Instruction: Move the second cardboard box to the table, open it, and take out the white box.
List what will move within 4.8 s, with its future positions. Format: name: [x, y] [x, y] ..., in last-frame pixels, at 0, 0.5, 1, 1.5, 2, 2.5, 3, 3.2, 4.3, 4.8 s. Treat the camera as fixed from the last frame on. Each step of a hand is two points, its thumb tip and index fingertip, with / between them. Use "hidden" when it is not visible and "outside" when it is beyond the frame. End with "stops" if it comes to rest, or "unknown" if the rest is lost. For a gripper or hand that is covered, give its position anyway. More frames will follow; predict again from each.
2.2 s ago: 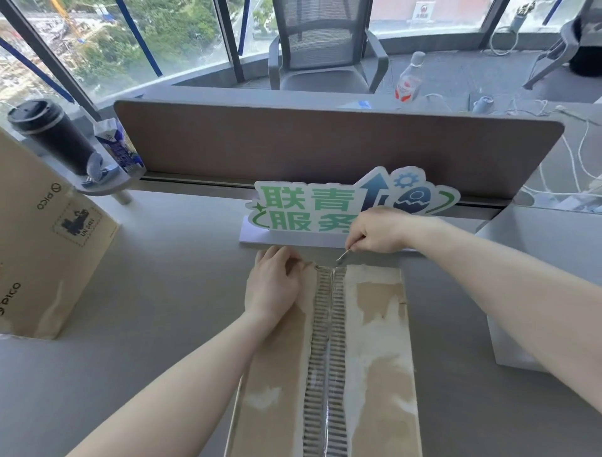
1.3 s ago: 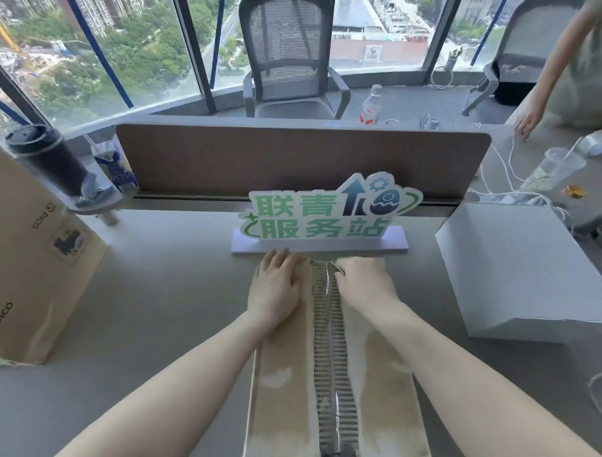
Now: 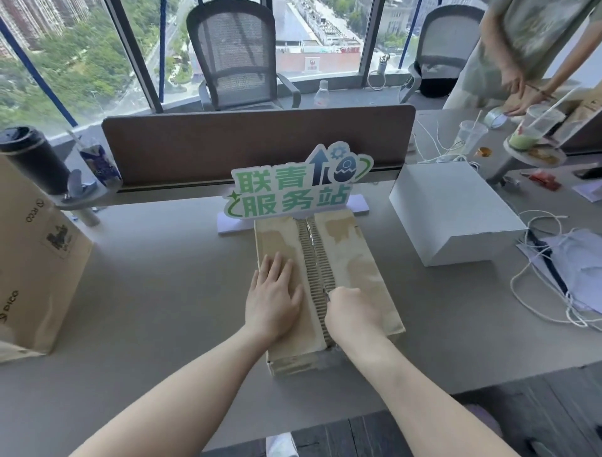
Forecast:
brown cardboard box: [320, 283] [322, 292] [318, 298] [311, 297] [310, 299] [316, 295] [322, 290] [322, 289] [323, 293] [324, 284]
slim metal utility knife: [328, 293] [344, 347] [365, 379] [342, 370] [311, 375] [422, 360] [424, 331] [426, 325] hidden [424, 323]
left hand: [297, 282]/[288, 256] [298, 285]/[286, 259] [306, 301]/[301, 274] [305, 318]/[308, 288] [304, 318]/[309, 289] [298, 291]/[300, 279] [299, 256]/[292, 236] [299, 257]/[292, 238] [283, 222]/[287, 217] [268, 178]/[271, 197]
right hand: [340, 302]/[335, 305] [356, 355]/[348, 352] [373, 382]/[359, 384] [346, 373]/[344, 354] [318, 378]/[326, 359] [422, 361]/[418, 367] [414, 322]/[413, 324] [415, 322]/[417, 323] [320, 215]/[318, 218] [326, 187]/[334, 199]

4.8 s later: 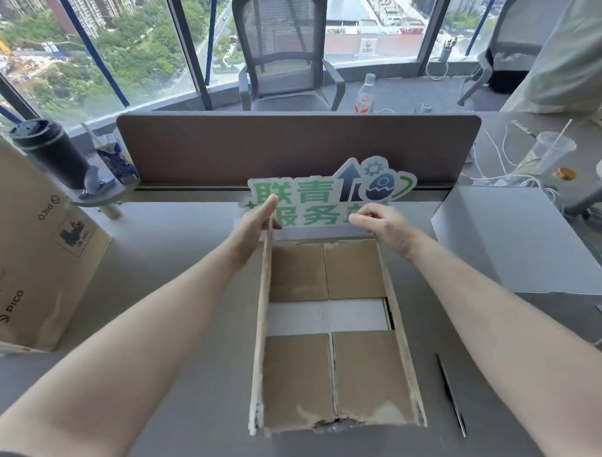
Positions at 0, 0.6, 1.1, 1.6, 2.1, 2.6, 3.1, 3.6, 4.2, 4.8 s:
brown cardboard box: [331, 335] [329, 338] [328, 352] [329, 354] [326, 346] [325, 352] [329, 417] outside outside outside
left hand: [280, 198]/[284, 219] [291, 264]/[267, 234] [289, 317]/[286, 243] [277, 226]/[268, 200] [283, 247]/[281, 255] [291, 276]/[294, 274] [299, 331]/[288, 346] outside/[303, 410] [310, 438]/[282, 372] [297, 350]/[276, 334]
right hand: [349, 216]/[358, 227] [379, 275]/[393, 266] [362, 303]/[384, 255] [382, 225]/[386, 205] [352, 245]/[345, 246] [351, 294]/[350, 300] [355, 334]/[384, 362] outside/[365, 420] [364, 453]/[374, 396] [365, 360]/[385, 329]

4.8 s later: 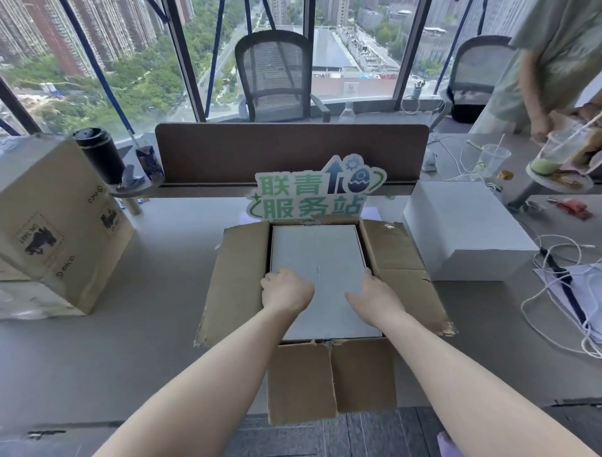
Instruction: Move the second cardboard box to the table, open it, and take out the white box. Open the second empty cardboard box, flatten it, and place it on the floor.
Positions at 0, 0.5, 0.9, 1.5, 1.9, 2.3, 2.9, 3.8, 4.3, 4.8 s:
brown cardboard box: [322, 316] [322, 316] [322, 316] [322, 316] [322, 316] [322, 316] [322, 316] [322, 316] [322, 316] [320, 295]
white box: [320, 278] [319, 282] [320, 282] [320, 263] [344, 226] [435, 197] [499, 188] stops
left hand: [299, 285]/[281, 279] [293, 278]/[284, 287] [284, 277]/[282, 285] [281, 253]/[275, 261] [301, 205]/[295, 213] [407, 169]/[398, 175] [486, 165]/[476, 170] [473, 186]/[460, 184] [351, 261]/[354, 260] [257, 332]/[283, 328]
right hand: [349, 292]/[364, 274] [361, 288]/[353, 282] [362, 283]/[362, 285] [367, 262]/[362, 260] [397, 233]/[394, 227] [492, 196]/[489, 191] [558, 176]/[551, 179] [521, 183]/[518, 169] [414, 283]/[395, 270] [393, 353]/[374, 329]

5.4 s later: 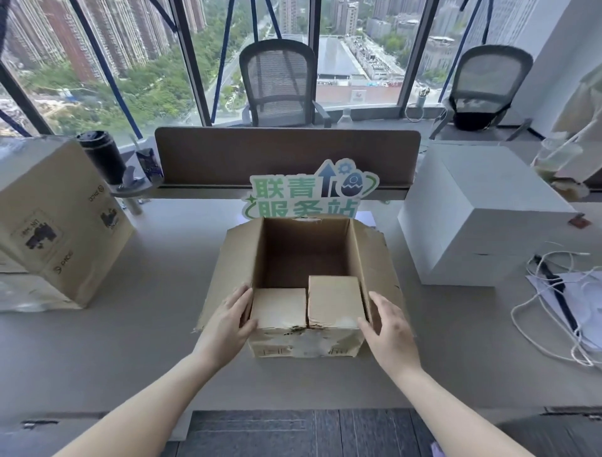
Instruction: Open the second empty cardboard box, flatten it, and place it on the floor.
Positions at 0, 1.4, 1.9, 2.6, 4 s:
brown cardboard box: [304, 287] [304, 280] [306, 290] [308, 304] [292, 289]
slim metal utility knife: [409, 348] [409, 348] [409, 348] [409, 348] [378, 294]
left hand: [255, 317]/[251, 288] [245, 263]/[241, 253] [238, 249]/[246, 242] [236, 263]/[244, 272] [275, 267]/[265, 249]
right hand: [361, 320]/[370, 295] [383, 283]/[373, 262] [373, 261]/[370, 246] [369, 272]/[362, 258] [369, 293]/[368, 286]

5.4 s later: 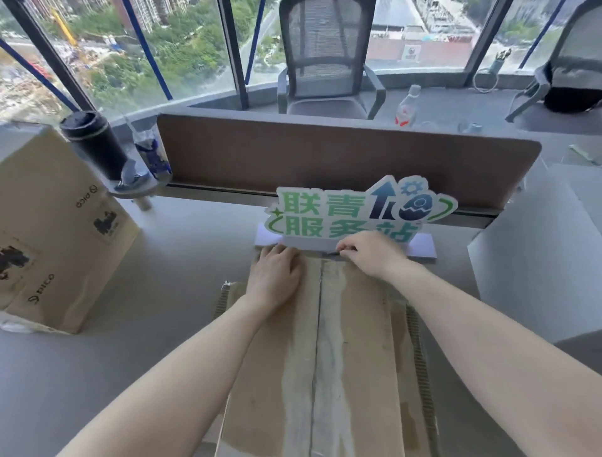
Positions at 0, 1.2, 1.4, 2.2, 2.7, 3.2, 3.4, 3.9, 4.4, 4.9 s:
brown cardboard box: [318, 358] [315, 349] [315, 353] [315, 364] [308, 366] [312, 362] [311, 367] [303, 367] [306, 369] [289, 382]
slim metal utility knife: [336, 253] [334, 257] [346, 259] [328, 266] [321, 269] [318, 330] [317, 359] [313, 446] outside outside
left hand: [294, 262]/[297, 254] [295, 257]/[297, 257] [294, 258]/[297, 259] [292, 302]/[296, 274] [292, 306]/[293, 272] [292, 303]/[292, 270] [290, 306]/[291, 274] [288, 305]/[290, 272] [290, 305]/[290, 272] [283, 385]/[300, 351]
right hand: [344, 246]/[335, 248] [342, 246]/[333, 254] [351, 247]/[344, 257] [340, 280]/[334, 284] [327, 291]/[324, 288] [322, 355]/[320, 349] [320, 395]/[315, 391] outside outside outside

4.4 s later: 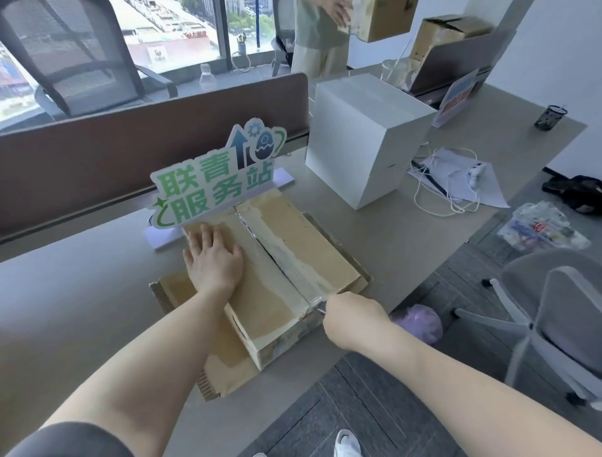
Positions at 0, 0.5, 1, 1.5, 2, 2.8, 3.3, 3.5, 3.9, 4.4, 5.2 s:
slim metal utility knife: [321, 310] [344, 345] [334, 342] [319, 350] [295, 389] [335, 338] [328, 342] [324, 346] [321, 360] [374, 255] [357, 235]
left hand: [232, 244]/[213, 227] [267, 283]/[261, 262] [264, 285]/[262, 262] [266, 284]/[263, 263] [265, 282]/[264, 260] [271, 286]/[265, 259] [272, 283]/[266, 259] [273, 283]/[266, 259] [269, 285]/[264, 259] [263, 266]/[257, 248] [247, 224]/[224, 212]
right hand: [340, 315]/[337, 323] [342, 333]/[331, 340] [334, 333]/[320, 336] [318, 345]/[305, 342] [286, 376]/[278, 389] [332, 333]/[322, 334] [328, 335]/[316, 337] [326, 340]/[313, 342] [315, 352]/[305, 359] [373, 252]/[365, 262] [363, 236]/[363, 236]

